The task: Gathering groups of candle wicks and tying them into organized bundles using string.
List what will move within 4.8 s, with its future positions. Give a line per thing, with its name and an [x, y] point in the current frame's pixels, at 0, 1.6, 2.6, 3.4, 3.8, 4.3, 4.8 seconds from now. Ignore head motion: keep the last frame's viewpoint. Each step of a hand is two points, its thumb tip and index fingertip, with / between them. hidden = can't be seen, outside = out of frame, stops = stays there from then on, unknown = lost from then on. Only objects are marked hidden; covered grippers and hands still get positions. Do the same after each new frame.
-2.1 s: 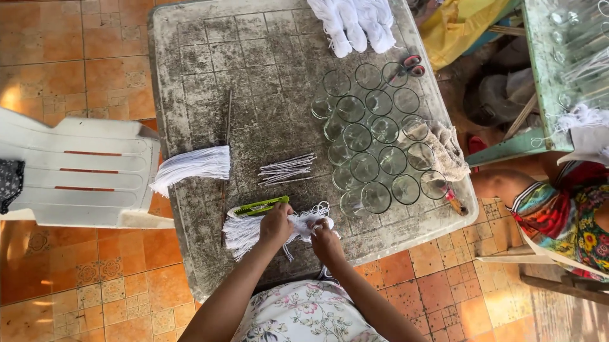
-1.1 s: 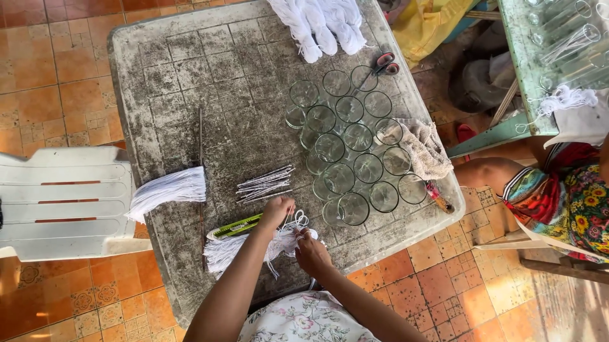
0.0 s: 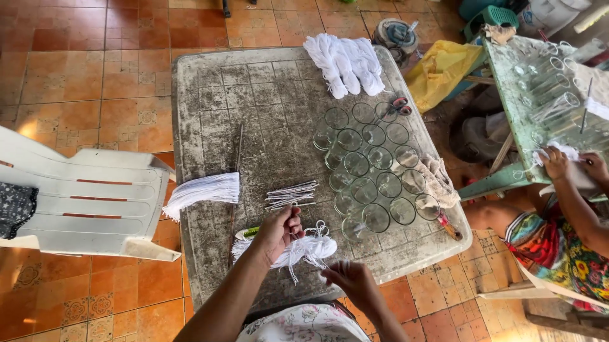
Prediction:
small bunch of white wick strings: [324, 275] [366, 261] [310, 239] [314, 252] [320, 244] [330, 234] [326, 234]
left hand: [290, 209]/[300, 213] [312, 255]/[321, 263] [292, 248]/[297, 244] [301, 254]/[302, 252] [302, 257]/[304, 236] [312, 240]/[306, 240] [309, 242]/[311, 235]
right hand: [325, 272]/[328, 281] [384, 236]/[377, 230] [294, 251]/[291, 242] [302, 259]/[302, 259] [310, 251]/[310, 246] [318, 237]/[316, 235] [319, 236]/[320, 246]

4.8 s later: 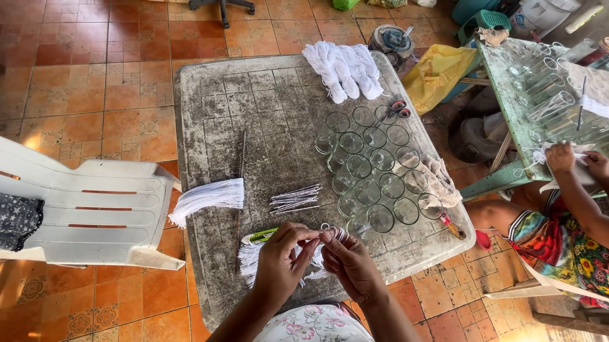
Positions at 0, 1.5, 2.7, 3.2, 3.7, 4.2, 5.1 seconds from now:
small bunch of white wick strings: [332, 235] [324, 239] [323, 245] [336, 246] [366, 262] [368, 269] [368, 266]
left hand: [316, 242]/[318, 236] [297, 235]/[290, 230] [312, 239]/[311, 230] [336, 273]/[335, 281] [293, 250]/[292, 253] [323, 227]/[323, 226] [313, 253]/[312, 246]
right hand: [325, 237]/[326, 246] [312, 248]/[310, 253] [324, 251]/[319, 255] [354, 223]/[329, 218] [375, 246]/[370, 254] [331, 236]/[333, 235] [338, 241]/[334, 245]

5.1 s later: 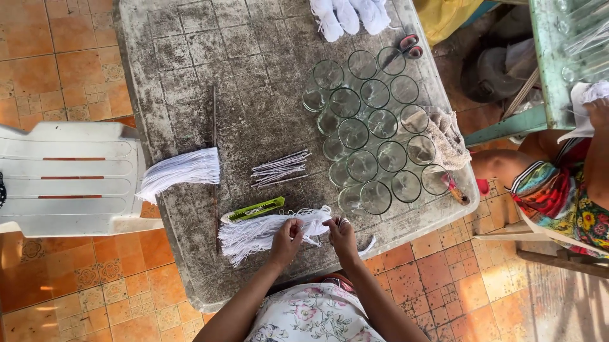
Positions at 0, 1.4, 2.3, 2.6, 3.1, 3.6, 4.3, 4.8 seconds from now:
small bunch of white wick strings: [362, 247] [359, 250] [368, 266] [364, 241] [361, 309] [313, 277] [417, 314] outside
left hand: [301, 232]/[301, 225] [298, 227]/[299, 223] [295, 222]/[304, 219] [308, 245]/[341, 232] [267, 255]/[281, 246] [271, 265]/[277, 269] [417, 322]/[401, 321] outside
right hand: [329, 222]/[324, 227] [318, 230]/[324, 228] [347, 294]/[342, 295] [336, 263]/[337, 267] [342, 279]/[344, 251] [306, 265]/[305, 280] [424, 327]/[415, 300] outside

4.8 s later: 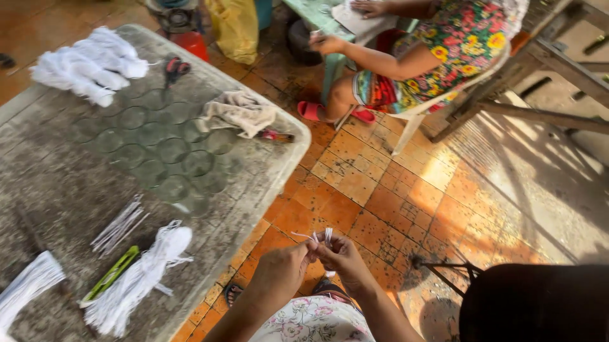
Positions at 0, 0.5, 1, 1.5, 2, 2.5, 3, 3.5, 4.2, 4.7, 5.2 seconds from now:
small bunch of white wick strings: [325, 239] [446, 251] [477, 220] [457, 158] [491, 127] [564, 109] [563, 70] [563, 26] outside [478, 27] outside
left hand: [310, 258]/[308, 256] [430, 255]/[433, 260] [486, 214]/[474, 230] [466, 142]/[457, 154] [499, 104]/[490, 123] [581, 92]/[575, 95] [576, 52]/[570, 59] [535, 30]/[534, 42] [488, 77]/[479, 61] [419, 58]/[412, 55] outside
right hand: [312, 243]/[312, 243] [456, 246]/[443, 240] [477, 218]/[464, 208] [458, 151]/[447, 148] [488, 119]/[481, 123] [566, 103]/[558, 105] [569, 60]/[571, 72] [581, 2]/[573, 6] outside outside outside

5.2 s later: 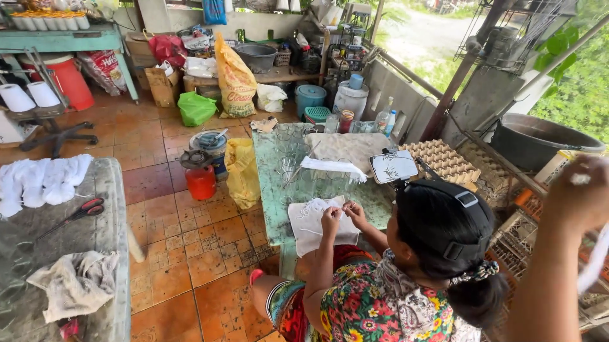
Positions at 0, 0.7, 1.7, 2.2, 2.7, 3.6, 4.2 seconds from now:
small bunch of white wick strings: [592, 228] hidden hidden [440, 158] [264, 307] hidden hidden
left hand: [339, 210]/[338, 211] [344, 212]/[341, 214] [341, 219]/[341, 220] [312, 213]/[311, 215] outside unknown
right hand: [574, 152]/[564, 154] [427, 178]/[416, 176] [406, 166]/[404, 169] [433, 137]/[421, 150] [262, 315]/[257, 315] outside unknown

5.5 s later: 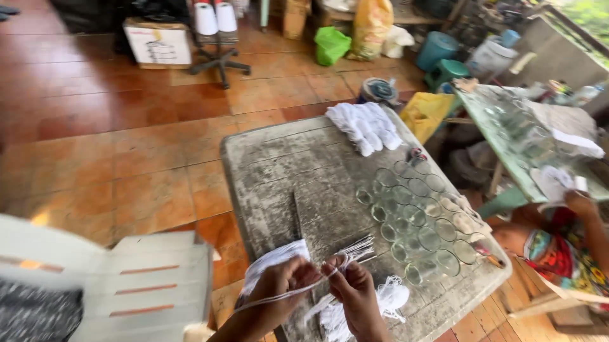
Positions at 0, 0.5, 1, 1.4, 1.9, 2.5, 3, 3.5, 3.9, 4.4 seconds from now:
small bunch of white wick strings: [328, 274] [342, 184] [311, 205] [282, 213] [271, 209] [270, 206] [275, 197] [270, 196] [269, 201] [263, 205]
left hand: [322, 293]/[314, 290] [332, 181]/[331, 179] [303, 194]/[306, 195] [274, 204]/[274, 204] [267, 197]/[264, 201] [267, 187]/[265, 191] [265, 187]/[268, 187] [260, 191]/[265, 184] [264, 199]/[267, 196] [262, 212]/[265, 208]
right hand: [328, 268]/[328, 272] [333, 189]/[333, 191] [305, 207]/[305, 208] [280, 214]/[276, 218] [267, 207]/[266, 212] [267, 205]/[265, 207] [265, 192]/[267, 192] [263, 193]/[264, 193] [272, 199]/[271, 196] [271, 203]/[271, 197]

